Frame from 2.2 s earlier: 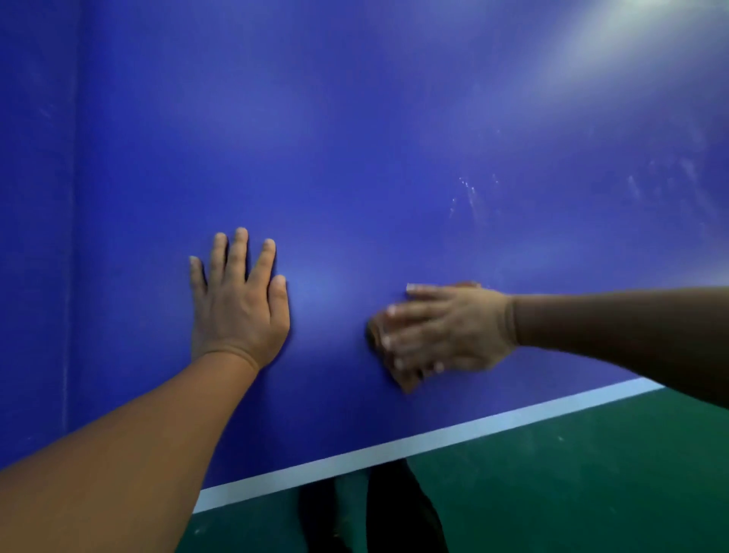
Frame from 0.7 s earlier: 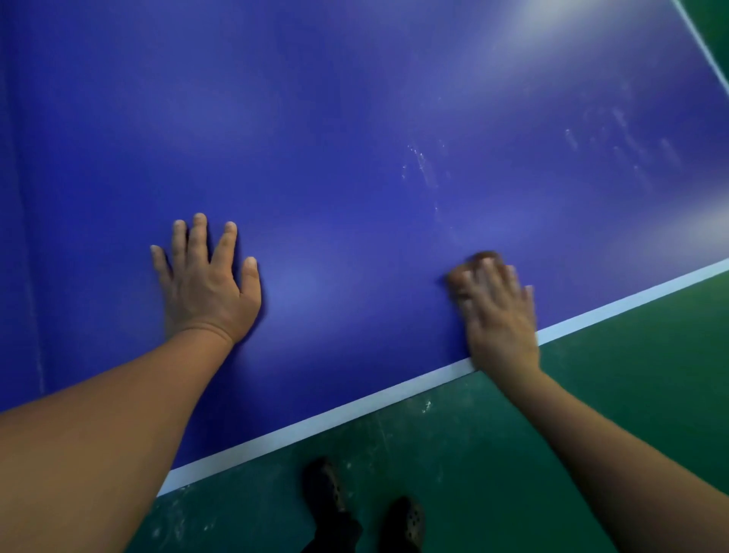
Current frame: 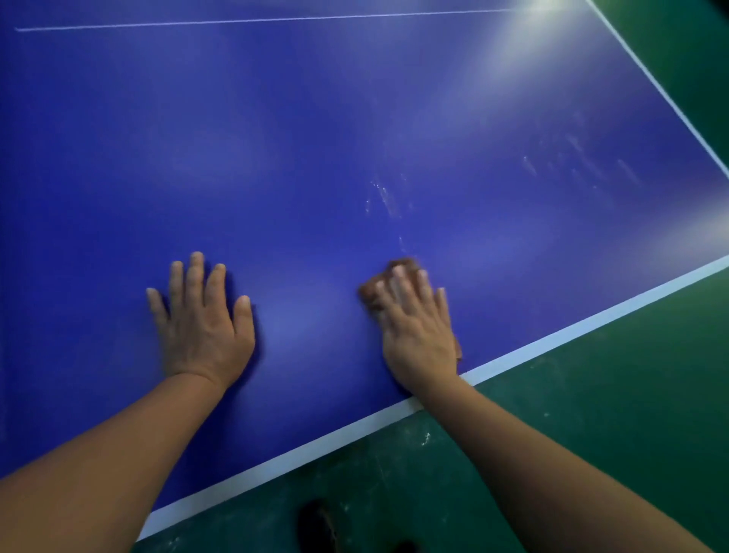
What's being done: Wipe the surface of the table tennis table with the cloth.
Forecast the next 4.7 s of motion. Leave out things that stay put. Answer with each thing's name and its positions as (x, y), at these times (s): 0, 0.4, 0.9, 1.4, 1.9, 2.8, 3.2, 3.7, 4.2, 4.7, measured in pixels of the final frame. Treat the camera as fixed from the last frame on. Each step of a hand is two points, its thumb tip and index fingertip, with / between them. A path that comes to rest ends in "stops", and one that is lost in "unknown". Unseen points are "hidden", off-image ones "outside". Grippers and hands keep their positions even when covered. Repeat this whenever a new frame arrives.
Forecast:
brown cloth: (399, 296) (479, 286) (559, 267) (565, 258) (347, 271) (327, 52) (307, 34) (346, 28) (358, 35) (396, 75)
left hand: (238, 294)/(212, 269) (279, 303)/(258, 277) (278, 302)/(254, 277) (279, 301)/(255, 275) (276, 303)/(257, 280) (294, 144)/(268, 137) stops
right hand: (389, 312)/(383, 279) (466, 302)/(472, 272) (543, 273)/(556, 258) (549, 259)/(557, 245) (352, 294)/(329, 274) (332, 62)/(312, 60) (309, 44)/(292, 30) (345, 39)/(334, 32) (354, 44)/(344, 36) (400, 93)/(382, 77)

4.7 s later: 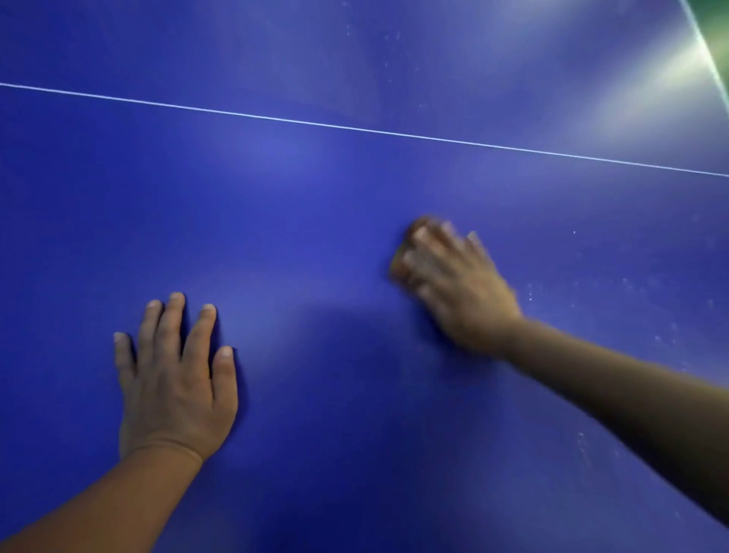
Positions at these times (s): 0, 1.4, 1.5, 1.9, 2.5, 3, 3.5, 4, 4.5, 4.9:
brown cloth: (425, 255) (431, 283) (429, 222) (370, 442) (446, 500) outside outside outside outside outside
left hand: (221, 345)/(199, 313) (204, 461)/(184, 402) (194, 527)/(181, 459) (187, 536)/(180, 472) (190, 539)/(179, 473) outside outside outside outside outside
right hand: (420, 286)/(405, 248) (425, 306)/(413, 263) (413, 232)/(410, 200) (399, 457)/(358, 446) (464, 530)/(427, 500) outside outside outside outside outside

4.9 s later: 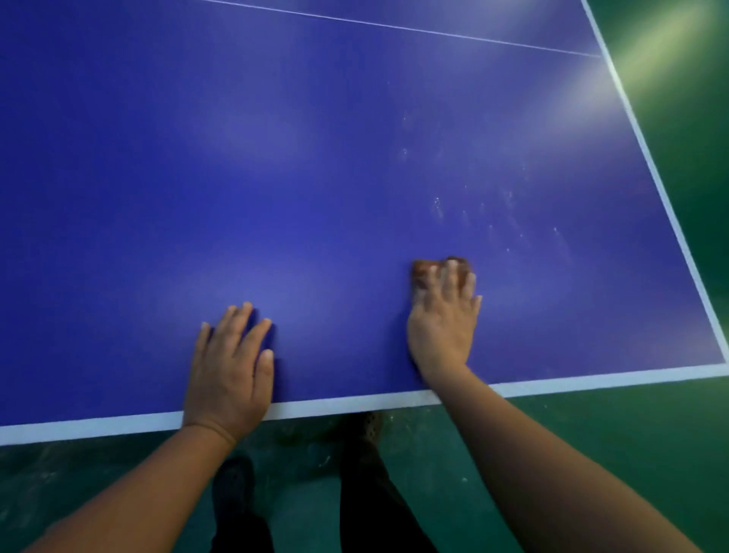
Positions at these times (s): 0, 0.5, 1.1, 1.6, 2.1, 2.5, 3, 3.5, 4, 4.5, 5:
brown cloth: (440, 282) (445, 282) (430, 314) (442, 264) (470, 158) (501, 150) (506, 155) (432, 93) (478, 89) (318, 101) (363, 78)
left hand: (264, 349)/(259, 325) (308, 337)/(294, 308) (309, 336)/(292, 308) (308, 336)/(289, 304) (304, 335)/(282, 313) (300, 288)/(291, 278) (305, 168)/(287, 151) (307, 162)/(287, 150) (309, 165)/(287, 152) stops
right hand: (421, 293)/(431, 265) (441, 308)/(436, 274) (430, 339)/(420, 309) (436, 288)/(429, 262) (460, 171)/(462, 154) (492, 160)/(488, 145) (495, 167)/(498, 155) (428, 107)/(417, 97) (467, 99)/(464, 90) (332, 119)/(312, 105) (368, 90)/(356, 78)

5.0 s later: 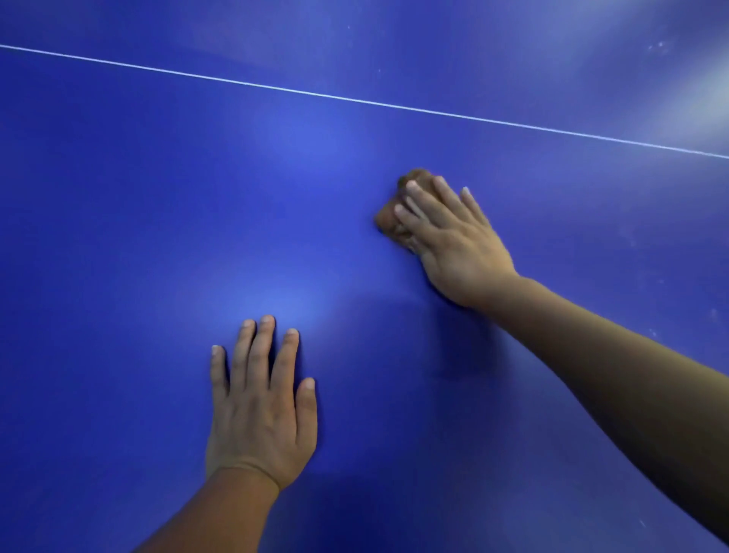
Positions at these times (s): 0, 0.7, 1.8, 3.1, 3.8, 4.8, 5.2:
brown cloth: (412, 211) (466, 126) (523, 229) (576, 424) outside outside outside
left hand: (303, 376)/(282, 335) (304, 374)/(284, 335) (307, 377)/(284, 336) (307, 419)/(282, 355) outside outside outside
right hand: (418, 234)/(403, 205) (454, 145)/(442, 126) (526, 251)/(508, 218) (560, 453)/(553, 398) outside outside outside

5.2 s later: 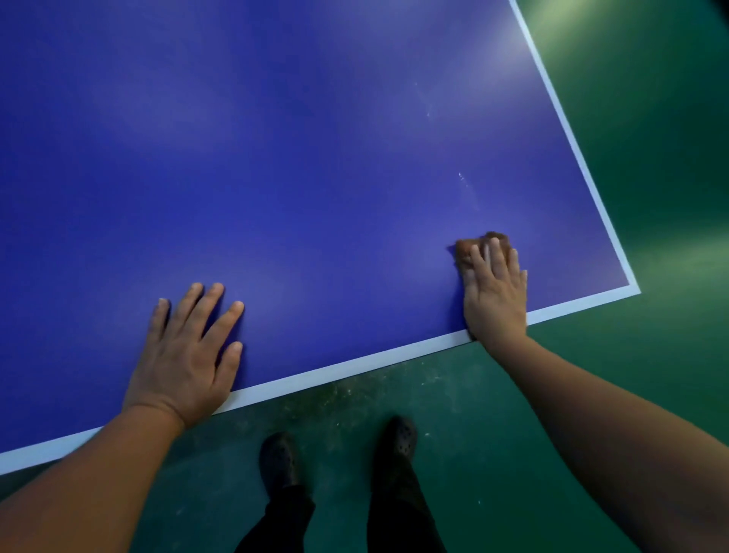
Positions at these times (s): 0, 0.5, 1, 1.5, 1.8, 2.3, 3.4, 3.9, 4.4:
brown cloth: (484, 258) (542, 237) (534, 234) (606, 253) (558, 197) (422, 205) (439, 199) (472, 27) (493, 37)
left hand: (234, 342)/(228, 309) (437, 307)/(413, 274) (436, 307)/(407, 281) (438, 308)/(408, 280) (438, 308)/(409, 280) (429, 299)/(394, 270) (462, 243)/(426, 254) (459, 244)/(425, 245) (463, 241)/(426, 244)
right hand: (470, 270)/(474, 245) (537, 257)/(528, 231) (541, 258)/(518, 237) (599, 270)/(586, 248) (550, 210)/(548, 187) (442, 224)/(415, 208) (465, 218)/(432, 208) (469, 41)/(460, 28) (494, 51)/(480, 36)

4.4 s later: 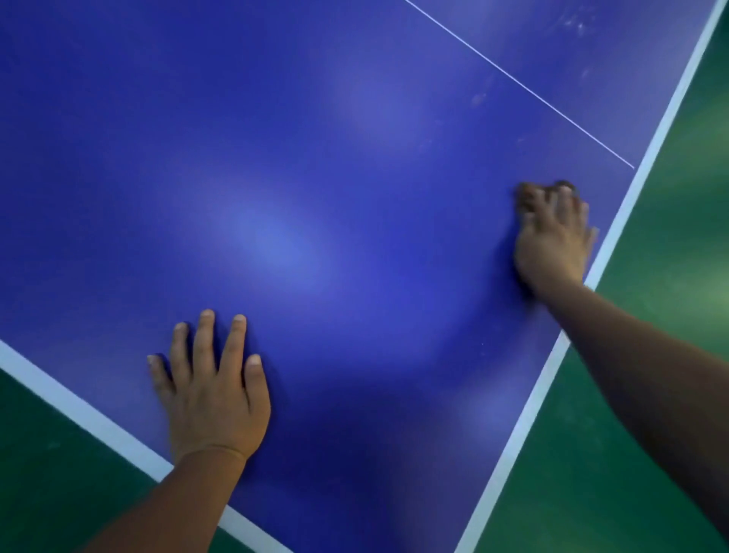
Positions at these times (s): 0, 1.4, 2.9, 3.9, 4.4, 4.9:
brown cloth: (546, 204) (427, 412) (496, 334) (553, 200) (415, 92) (447, 59)
left hand: (248, 356)/(228, 322) (261, 427)/(232, 384) (286, 481)/(256, 438) (397, 262)/(358, 236) (393, 262)/(360, 236) (395, 262)/(364, 241)
right hand: (531, 217)/(535, 193) (453, 437)/(415, 423) (488, 355)/(476, 316) (546, 220)/(537, 194) (416, 115)/(400, 99) (443, 81)/(441, 57)

